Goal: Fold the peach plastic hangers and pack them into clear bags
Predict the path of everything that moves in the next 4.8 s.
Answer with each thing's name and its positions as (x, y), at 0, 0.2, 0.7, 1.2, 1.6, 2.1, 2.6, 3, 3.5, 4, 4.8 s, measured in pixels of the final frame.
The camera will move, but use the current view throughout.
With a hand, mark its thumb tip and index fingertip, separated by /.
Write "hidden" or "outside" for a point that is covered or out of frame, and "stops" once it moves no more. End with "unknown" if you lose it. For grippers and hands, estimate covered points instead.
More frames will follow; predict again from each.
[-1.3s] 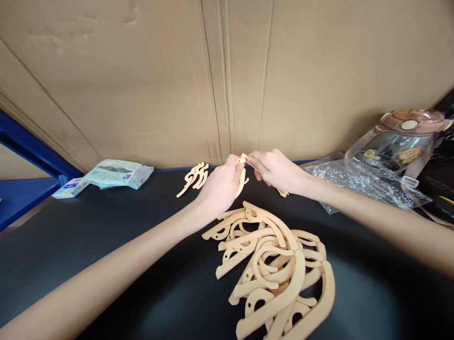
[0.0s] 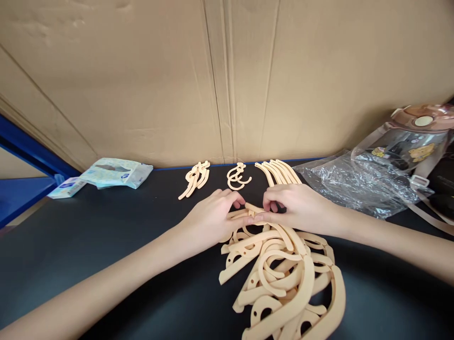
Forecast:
peach folding plastic hanger: (287, 238) (289, 232) (311, 209) (317, 171) (233, 177) (238, 186) (238, 224) (228, 206) (241, 191) (262, 179) (280, 168)
left hand: (256, 220)/(244, 210) (261, 196)/(253, 200) (253, 161)/(248, 178) (213, 164)/(204, 167) (249, 159)/(257, 179) (255, 169)/(261, 179) (267, 196)/(258, 214) (247, 174)/(238, 184) (247, 166)/(239, 170) (242, 157)/(238, 161) (260, 166)/(256, 183)
right hand: (260, 207)/(270, 210) (259, 194)/(269, 201) (269, 166)/(266, 171) (289, 120)/(283, 123) (278, 144)/(282, 139) (276, 168)/(268, 170) (270, 165)/(269, 171) (259, 167)/(254, 166) (258, 175)/(255, 171) (259, 171)/(256, 172) (272, 148)/(267, 156)

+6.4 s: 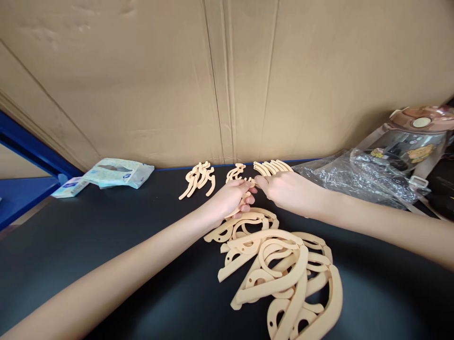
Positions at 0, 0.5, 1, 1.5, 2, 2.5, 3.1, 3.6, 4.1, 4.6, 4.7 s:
peach folding plastic hanger: (253, 185) (291, 156) (285, 171) hidden hidden hidden hidden hidden hidden hidden hidden
peach folding plastic hanger: (262, 243) (262, 243) (262, 243) (251, 209) (280, 172) (296, 195) (318, 170) (247, 170) (249, 197) (260, 211) (254, 210)
left hand: (249, 182)/(254, 190) (229, 169)/(229, 177) (222, 183)/(217, 181) (240, 207)/(236, 209) (244, 166)/(241, 173) (252, 153)/(256, 170) (247, 159)/(246, 163) (253, 168)/(255, 172) (267, 185)/(272, 198) (278, 202)/(280, 218) (283, 194)/(286, 211)
right hand: (269, 187)/(264, 190) (280, 139)/(272, 148) (285, 173)/(281, 176) (250, 207)/(256, 206) (268, 158)/(265, 159) (264, 159)/(263, 162) (280, 122)/(274, 132) (286, 149)/(294, 145) (275, 183)/(281, 187) (285, 155)/(288, 168) (293, 139)/(290, 149)

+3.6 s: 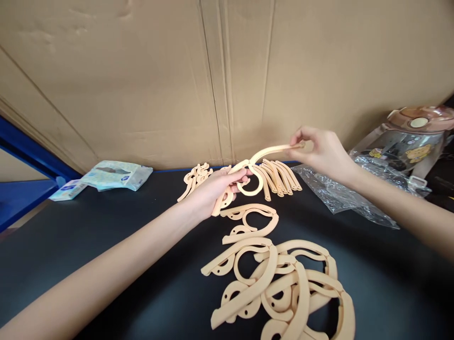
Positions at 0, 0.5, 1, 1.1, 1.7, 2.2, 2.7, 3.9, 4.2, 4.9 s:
peach folding plastic hanger: (245, 172) (248, 200) (259, 213) (253, 213) (282, 235) (274, 172) (271, 179) (259, 185) (262, 189) (294, 153)
left hand: (251, 170)/(253, 174) (265, 187)/(270, 200) (276, 204)/(278, 220) (281, 197)/(283, 214) (276, 216)/(289, 190) (253, 172)/(253, 185) (249, 155)/(245, 179) (261, 186)/(250, 202) (262, 181)/(257, 200) (195, 173)/(183, 178)
right hand: (284, 150)/(292, 147) (273, 184)/(279, 189) (284, 156)/(287, 169) (291, 140)/(288, 150) (287, 182)/(279, 182) (272, 179)/(267, 175) (263, 157)/(254, 161) (284, 180)/(282, 178) (276, 182)/(268, 181) (281, 142)/(283, 143)

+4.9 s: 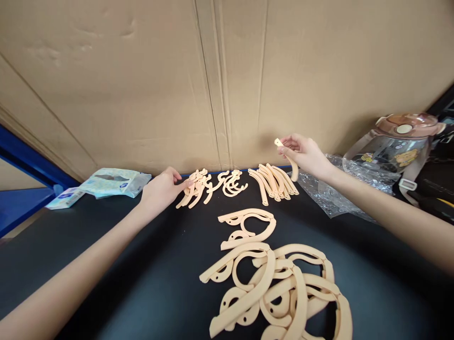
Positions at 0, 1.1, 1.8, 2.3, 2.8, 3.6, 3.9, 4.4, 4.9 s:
peach folding plastic hanger: (289, 159) (280, 168) hidden hidden hidden hidden hidden hidden hidden
peach folding plastic hanger: (248, 226) (248, 213) (267, 184) (291, 201) (294, 194) (300, 182) (244, 175) (228, 202) (225, 212)
left hand: (194, 179)/(182, 184) (237, 191)/(236, 192) (240, 148)/(241, 161) (234, 171)/(229, 188) (205, 169)/(198, 174) (219, 183)/(224, 182) (219, 154)/(242, 174) (249, 187)/(250, 184) (247, 197)/(250, 197)
right hand: (277, 148)/(279, 148) (283, 160)/(284, 166) (249, 158)/(249, 164) (255, 167)/(253, 171) unknown

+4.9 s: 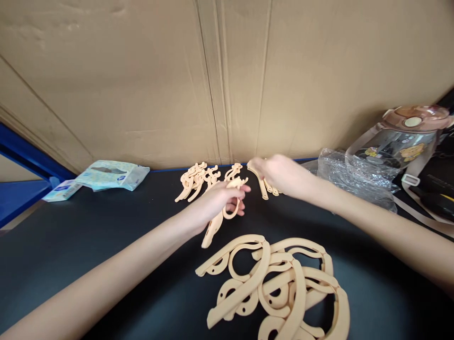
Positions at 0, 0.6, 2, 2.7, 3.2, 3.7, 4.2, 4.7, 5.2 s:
peach folding plastic hanger: (224, 206) (239, 183) (306, 186) (248, 173) (241, 176) (234, 180) (279, 159) (291, 173) hidden
peach folding plastic hanger: (238, 261) (238, 261) (238, 261) (238, 261) (238, 261) (238, 261) (238, 261) (235, 256) (253, 204)
left hand: (246, 191)/(250, 191) (236, 166)/(235, 176) (225, 167)/(222, 174) (237, 172)/(237, 180) (236, 173)/(237, 169) (236, 171)/(233, 177) (229, 173)/(222, 186) (210, 268)/(201, 265) (249, 168)/(242, 161)
right hand: (262, 174)/(255, 177) (255, 156)/(256, 167) (272, 137)/(266, 144) (265, 168)/(270, 167) (250, 177)/(247, 181) (243, 177)/(242, 175) (266, 139)/(260, 150) (296, 172)/(288, 172) (255, 188)/(255, 195)

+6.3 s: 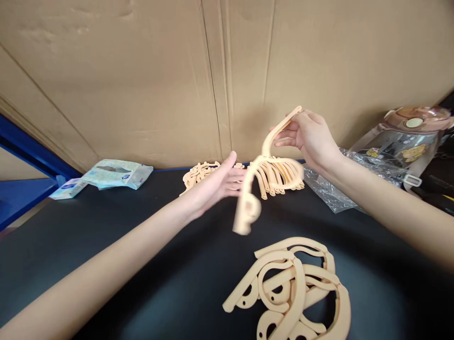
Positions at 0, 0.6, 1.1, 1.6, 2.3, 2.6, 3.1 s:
peach folding plastic hanger: (264, 162) (238, 189) (238, 209) (255, 189) (268, 177) (278, 203) (307, 201)
left hand: (236, 160)/(245, 174) (256, 179)/(237, 193) (264, 180)/(264, 180) (247, 176)/(251, 175) (255, 158)/(248, 179) (252, 158)/(246, 179) (229, 164)/(226, 166)
right hand: (288, 115)/(290, 119) (267, 174)/(261, 178) (265, 152)/(269, 155) (248, 186)/(257, 197) (265, 162)/(270, 166) (263, 163)/(256, 168) (279, 131)/(276, 139)

